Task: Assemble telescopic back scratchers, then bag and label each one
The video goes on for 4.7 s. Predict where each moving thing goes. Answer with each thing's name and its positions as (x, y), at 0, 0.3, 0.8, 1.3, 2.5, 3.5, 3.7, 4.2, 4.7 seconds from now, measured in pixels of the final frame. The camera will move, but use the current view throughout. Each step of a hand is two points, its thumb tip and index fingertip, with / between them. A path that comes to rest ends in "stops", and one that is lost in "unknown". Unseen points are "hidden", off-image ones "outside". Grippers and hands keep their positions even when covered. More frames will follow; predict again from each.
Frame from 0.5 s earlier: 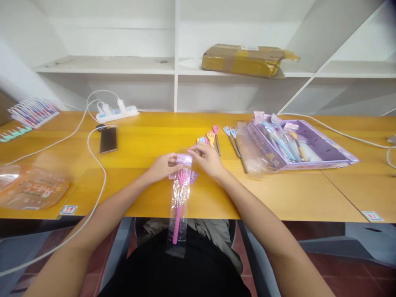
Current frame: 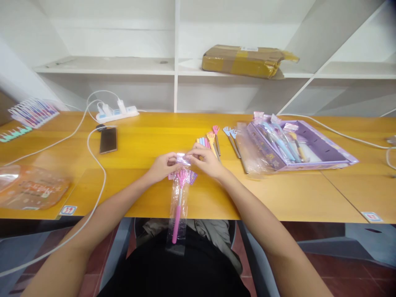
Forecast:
pink back scratcher in clear bag: (178, 205) (180, 203) (179, 204) (181, 198) (295, 115) (288, 141) stops
yellow claw with telescopic metal rod: (213, 144) (213, 144) (213, 144) (213, 144) (213, 144) (213, 144) (211, 140) (221, 144) (190, 154)
yellow handle grip: (214, 153) (214, 153) (214, 153) (214, 153) (214, 153) (214, 153) (209, 155) (199, 160) (188, 164)
left hand: (184, 165)/(183, 161) (183, 160)/(181, 161) (181, 160)/(180, 162) (180, 156)/(179, 157) (177, 154)/(175, 154) (175, 162)/(178, 161) (176, 163)/(178, 163) (178, 164)/(179, 165) (186, 164)/(184, 160)
right hand: (186, 157)/(185, 160) (181, 163)/(184, 158) (182, 162)/(178, 156) (186, 156)/(183, 149) (298, 122)/(299, 112) (232, 133)/(234, 138) (209, 144)/(214, 144) (216, 144)/(218, 144) (180, 151)/(186, 152)

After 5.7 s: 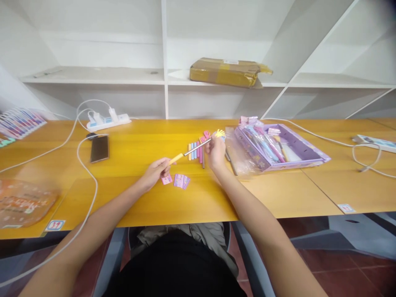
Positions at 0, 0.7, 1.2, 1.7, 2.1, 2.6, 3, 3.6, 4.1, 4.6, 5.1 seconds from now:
yellow claw with telescopic metal rod: (207, 142) (204, 141) (201, 141) (202, 144) (200, 145) (198, 145) (197, 146) (195, 148) (193, 149) stops
right hand: (214, 131)/(213, 144) (211, 134)/(209, 142) (209, 134)/(205, 142) (227, 125)/(213, 136) (223, 127)/(209, 138) (221, 130)/(206, 140) (218, 131)/(202, 140) (214, 133)/(199, 142) (212, 136)/(196, 143) (211, 136)/(195, 146) (209, 138)/(194, 146)

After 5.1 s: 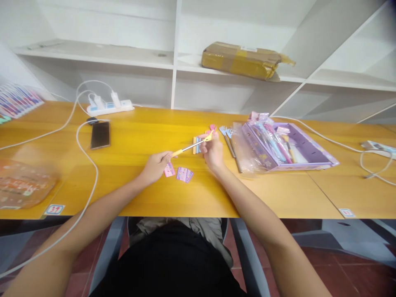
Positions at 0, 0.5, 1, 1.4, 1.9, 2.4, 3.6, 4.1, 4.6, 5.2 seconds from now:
yellow claw with telescopic metal rod: (199, 143) (199, 143) (199, 143) (199, 139) (199, 145) (192, 151) (192, 158) (205, 172) (211, 186) (199, 181)
yellow handle grip: (174, 154) (175, 154) (175, 154) (176, 151) (173, 151) (171, 152) (170, 161) (118, 170) (118, 183) (147, 181)
left hand: (172, 155)/(175, 158) (172, 154)/(175, 159) (172, 154)/(176, 157) (173, 151)/(177, 154) (170, 150)/(173, 152) (168, 151)/(170, 158) (173, 164)/(166, 168) (114, 171)/(116, 171) (113, 182)/(113, 187) (141, 181)/(141, 185)
right hand: (218, 131)/(200, 139) (219, 132)/(199, 141) (218, 132)/(198, 142) (216, 125)/(203, 136) (205, 146)/(208, 144) (196, 153)/(198, 151) (196, 162)/(201, 162) unknown

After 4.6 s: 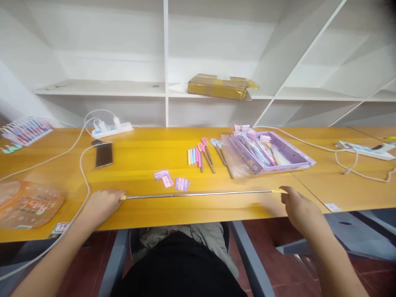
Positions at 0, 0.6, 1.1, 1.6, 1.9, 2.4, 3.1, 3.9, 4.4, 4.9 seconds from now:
yellow claw with telescopic metal rod: (207, 193) (196, 189) (189, 204) (185, 202) (185, 200) (205, 192) (207, 189) (186, 201) (184, 203) (201, 198)
yellow handle grip: (123, 198) (149, 194) (173, 204) (170, 203) (170, 200) (116, 189) (127, 195) (170, 202) (170, 202) (114, 204)
left hand: (117, 197)/(118, 202) (143, 194)/(143, 198) (164, 204)/(166, 206) (163, 203)/(164, 205) (162, 201)/(164, 203) (113, 183)/(111, 194) (122, 193)/(124, 196) (163, 203)/(165, 205) (164, 202)/(165, 205) (109, 201)/(111, 205)
right hand: (285, 197)/(279, 190) (230, 188)/(229, 185) (203, 203)/(201, 209) (198, 201)/(198, 204) (194, 201)/(196, 205) (290, 195)/(278, 191) (280, 194)/(275, 183) (196, 201)/(194, 198) (195, 204)/(188, 202) (280, 196)/(267, 190)

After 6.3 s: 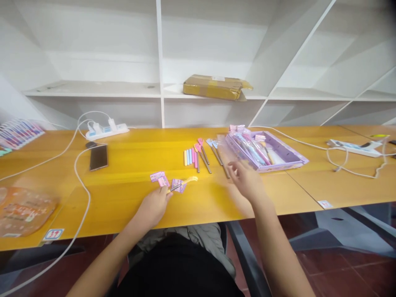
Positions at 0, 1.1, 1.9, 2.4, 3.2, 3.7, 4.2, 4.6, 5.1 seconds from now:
yellow claw with telescopic metal rod: (184, 182) (180, 174) (185, 183) (185, 206) (190, 202) (184, 201) (169, 193) (160, 189) (158, 189)
yellow handle grip: (168, 191) hidden (177, 201) hidden hidden hidden (192, 204) (188, 202) (186, 205)
clear plastic sleeve bag: hidden (211, 151) (163, 174) (132, 182) (148, 181) (152, 181) (145, 181) stops
left hand: (169, 195)/(167, 196) (172, 198)/(179, 199) (186, 210)/(193, 216) (162, 187)/(170, 188) (169, 192)/(171, 192) (178, 201)/(181, 201) (169, 194)/(172, 197) (169, 192)/(172, 192) (169, 194)/(178, 196)
right hand: (227, 171)/(228, 169) (204, 189)/(195, 185) (178, 193)/(176, 195) (199, 211)/(193, 206) (202, 209)/(197, 206) (195, 212)/(190, 207) (198, 208)/(194, 211) (198, 208)/(197, 203) (198, 217)/(200, 212)

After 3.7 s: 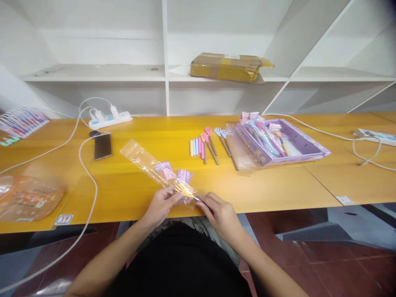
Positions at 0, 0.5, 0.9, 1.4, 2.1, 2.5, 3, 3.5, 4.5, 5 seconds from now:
yellow claw with telescopic metal rod: (189, 192) (173, 184) (164, 180) (163, 180) (169, 185) (159, 177) (159, 168) (160, 165) (168, 164) (172, 164)
yellow handle grip: hidden (198, 196) (193, 193) (191, 196) (204, 192) (188, 198) (179, 197) (181, 190) (182, 192) (185, 192)
clear plastic sleeve bag: (156, 172) (149, 172) (147, 173) (150, 174) (152, 181) (152, 174) (160, 170) (165, 172) (172, 173) (173, 170)
left hand: (183, 193)/(186, 192) (174, 186)/(176, 188) (174, 183)/(177, 183) (174, 185)/(183, 187) (178, 190)/(189, 195) (180, 193)/(191, 194) (187, 199)/(196, 206) (185, 195)/(188, 202) (187, 197)/(186, 190) (193, 207)/(189, 198)
right hand: (200, 204)/(195, 198) (204, 200)/(199, 202) (204, 201)/(202, 195) (204, 209)/(205, 204) (217, 197)/(220, 196) (201, 210)/(203, 210) (192, 211)/(198, 208) (193, 205)/(192, 202) (194, 208)/(191, 208) (193, 202)/(194, 202)

